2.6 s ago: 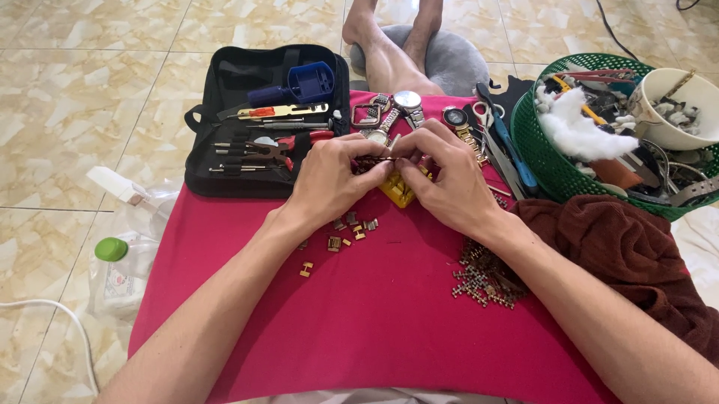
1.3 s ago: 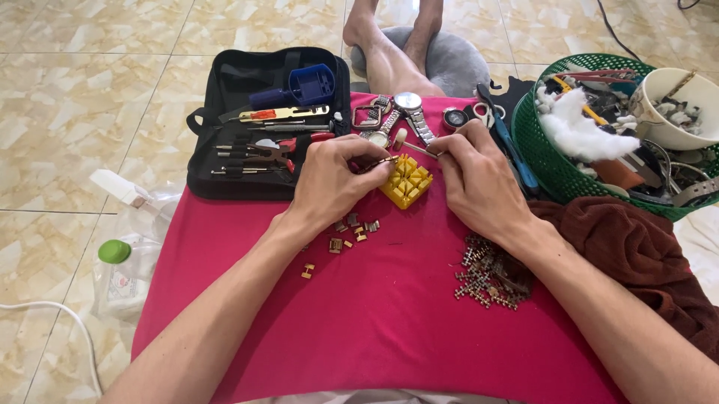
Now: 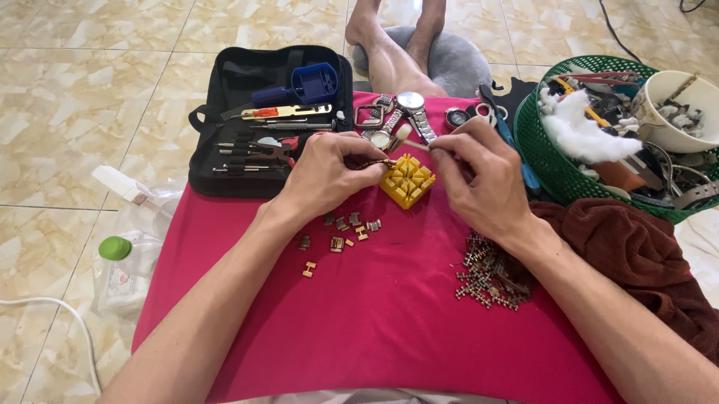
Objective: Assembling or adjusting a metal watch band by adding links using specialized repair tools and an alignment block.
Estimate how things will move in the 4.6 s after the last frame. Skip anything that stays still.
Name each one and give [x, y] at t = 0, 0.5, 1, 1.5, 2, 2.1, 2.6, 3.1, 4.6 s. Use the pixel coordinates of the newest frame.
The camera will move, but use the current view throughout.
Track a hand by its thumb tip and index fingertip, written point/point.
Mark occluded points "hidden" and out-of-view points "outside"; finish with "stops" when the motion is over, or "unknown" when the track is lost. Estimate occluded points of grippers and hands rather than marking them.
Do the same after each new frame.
right hand: [435, 147]/[430, 145] [429, 154]/[424, 153] [433, 152]/[428, 152] [428, 153]/[422, 153] [436, 148]/[431, 148] [432, 153]/[426, 154] [428, 158]/[425, 160] [442, 145]/[437, 145] [437, 150]/[429, 155]

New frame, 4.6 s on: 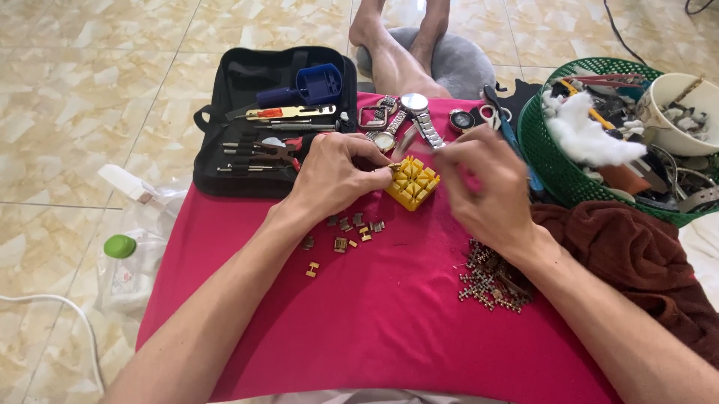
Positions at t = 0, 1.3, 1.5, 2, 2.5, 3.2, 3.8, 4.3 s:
small watchmaker's hammer: [436, 151] [441, 151] [439, 151] [437, 155] [433, 169] [428, 157] [435, 148] [430, 151]
gold metal watch band: [381, 166] [380, 165] [383, 151] [384, 149] [382, 148] [379, 160] stops
left hand: [394, 173]/[391, 166] [390, 173]/[391, 165] [385, 162]/[389, 156] [381, 149]/[396, 140] [382, 158]/[396, 142] [383, 169]/[389, 161] stops
right hand: [441, 152]/[434, 157] [443, 150]/[443, 151] [441, 155]/[441, 148] [436, 158]/[435, 154] [433, 169]/[430, 167] [432, 153]/[424, 149] [440, 148]/[434, 147] [434, 153]/[427, 152]

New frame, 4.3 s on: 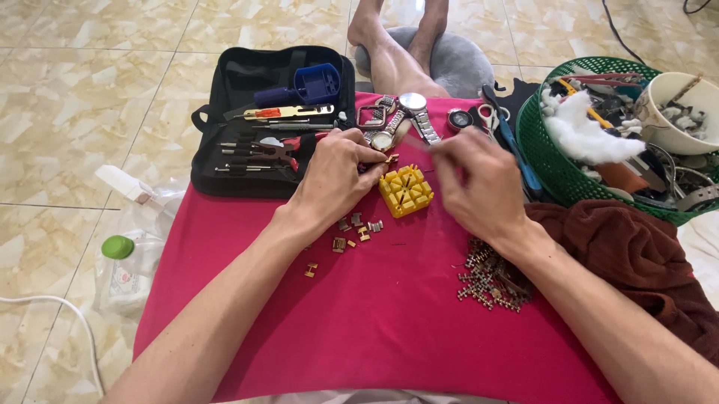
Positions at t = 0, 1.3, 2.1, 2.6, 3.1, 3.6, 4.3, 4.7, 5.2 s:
gold metal watch band: [381, 160] [381, 163] [384, 163] [385, 162] [386, 160] [389, 143] [388, 139] [391, 147] [390, 146]
left hand: [383, 168]/[391, 159] [384, 167]/[391, 159] [385, 166]/[391, 157] [385, 166]/[392, 159] [385, 165]/[387, 162] [385, 146]/[393, 157] [384, 143]/[396, 151] [396, 151]/[403, 145] [394, 151]/[400, 144]

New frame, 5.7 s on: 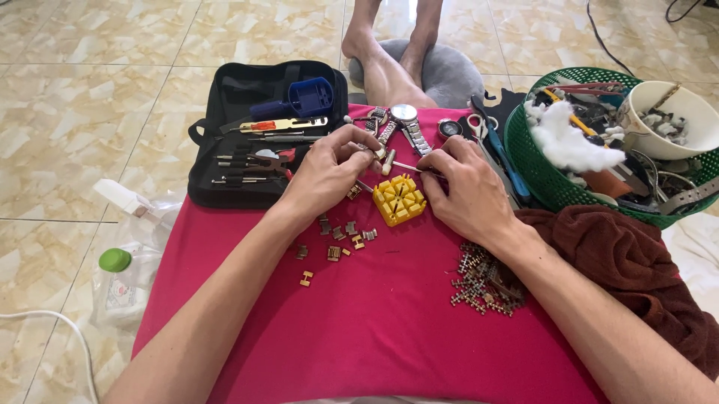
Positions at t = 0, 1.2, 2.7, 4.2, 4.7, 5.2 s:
left hand: [368, 159]/[383, 149] [379, 164]/[377, 153] [380, 167]/[376, 152] [373, 164]/[388, 154] [381, 169]/[390, 147] [386, 178]/[391, 163]

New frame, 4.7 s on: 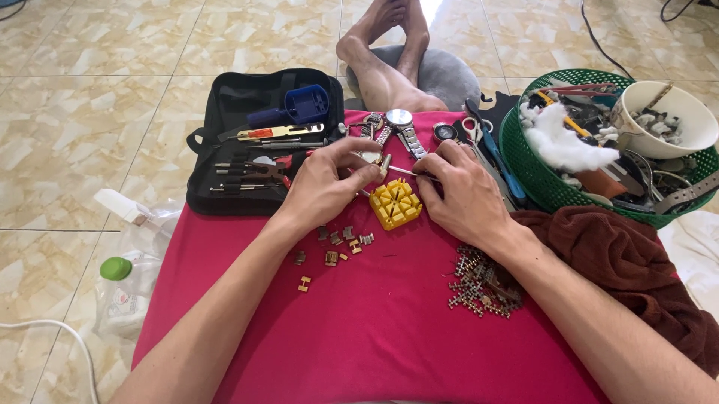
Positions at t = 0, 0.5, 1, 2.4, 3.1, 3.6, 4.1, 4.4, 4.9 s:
small watchmaker's hammer: [422, 176] [422, 177] [436, 185] stops
gold metal watch band: [364, 159] [369, 169] [372, 169] [368, 167] [343, 147] [364, 156] [358, 160] [355, 155] [327, 161]
left hand: [375, 173]/[384, 151] [381, 181]/[386, 167] [383, 183]/[381, 170] [391, 178]/[384, 157] [347, 158]/[353, 140] [354, 161]/[367, 143] [340, 151]/[362, 141] [353, 157]/[359, 147] [338, 161]/[349, 159]
right hand: [421, 178]/[417, 170] [411, 169]/[408, 163] [387, 168]/[384, 171] [390, 161]/[387, 164] [378, 178]/[373, 168] [375, 169]/[370, 155] [377, 166]/[376, 159] [374, 176]/[370, 167] [370, 194]/[353, 184]

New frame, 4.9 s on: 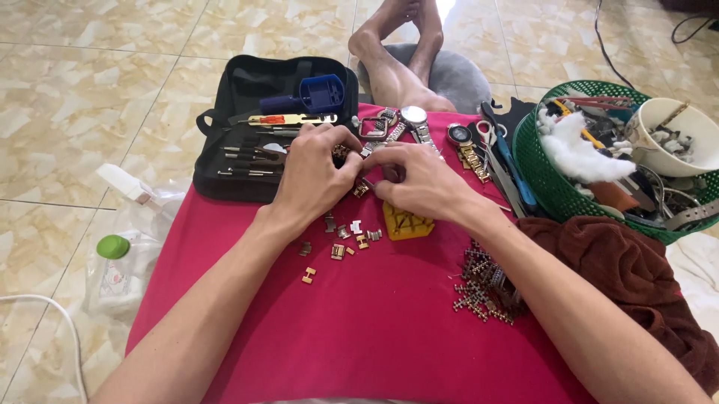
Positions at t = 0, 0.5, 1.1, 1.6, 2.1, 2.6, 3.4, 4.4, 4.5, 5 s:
small watchmaker's hammer: [449, 186] [449, 186] hidden hidden hidden hidden [435, 180] [440, 186] stops
gold metal watch band: [342, 153] [341, 155] [365, 157] [376, 153] [380, 152] [381, 155] [377, 164] stops
short gold link segment: [361, 189] [372, 169] [384, 156] [388, 163] [393, 161] [395, 159] [390, 164] stops
left hand: [354, 154]/[364, 152] [353, 155]/[361, 154] [380, 165]/[378, 154] [374, 157]/[374, 140] [368, 152]/[374, 135] [365, 158]/[382, 139] [385, 174]/[385, 166] stops
right hand: [384, 189]/[366, 178] [380, 180]/[373, 162] [386, 175]/[387, 149] [396, 170]/[394, 152] [401, 167]/[399, 150] [404, 162]/[405, 146] [417, 175]/[408, 165] [514, 168]/[493, 147] [511, 165]/[489, 150] [509, 171]/[492, 155]

